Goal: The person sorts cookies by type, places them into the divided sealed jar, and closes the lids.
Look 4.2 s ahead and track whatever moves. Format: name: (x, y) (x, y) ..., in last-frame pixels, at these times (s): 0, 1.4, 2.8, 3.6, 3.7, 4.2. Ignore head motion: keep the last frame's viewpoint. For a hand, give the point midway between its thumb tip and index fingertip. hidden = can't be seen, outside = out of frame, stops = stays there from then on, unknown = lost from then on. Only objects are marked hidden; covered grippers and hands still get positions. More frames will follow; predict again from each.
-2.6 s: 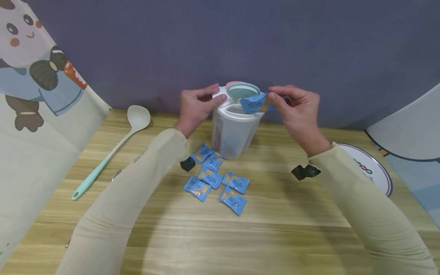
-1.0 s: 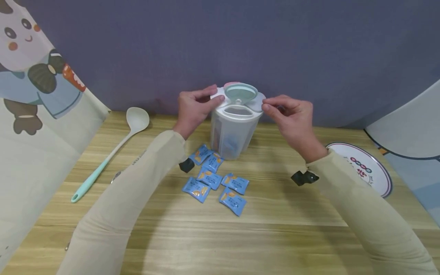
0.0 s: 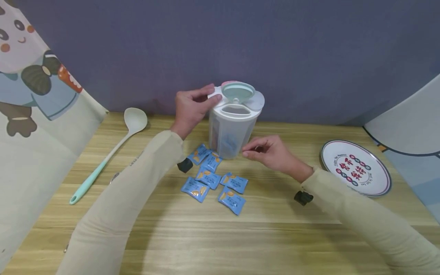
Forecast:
blue cookie packet: (234, 183) (234, 183) (238, 175) (244, 164) (245, 161) (248, 151)
right hand: (246, 153) (232, 179) (240, 172) (252, 157) (253, 154) (256, 143)

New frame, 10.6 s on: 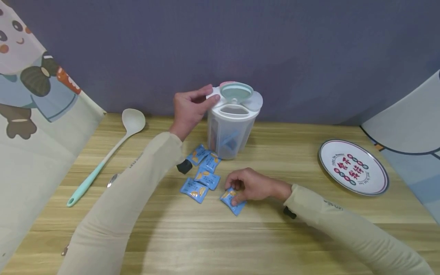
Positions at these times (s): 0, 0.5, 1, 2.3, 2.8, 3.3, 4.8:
blue cookie packet: (234, 201) (240, 199) (244, 194) (244, 170) (244, 155) (243, 140) (243, 106)
right hand: (231, 199) (236, 192) (243, 186) (250, 161) (253, 147) (259, 132) (263, 100)

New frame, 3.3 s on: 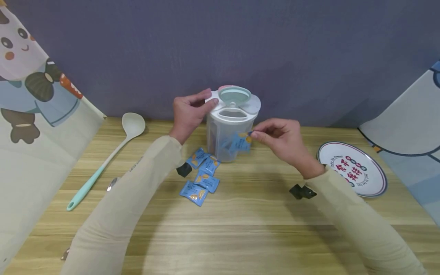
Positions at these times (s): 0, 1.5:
blue cookie packet: (241, 142) (241, 110)
right hand: (256, 134) (259, 104)

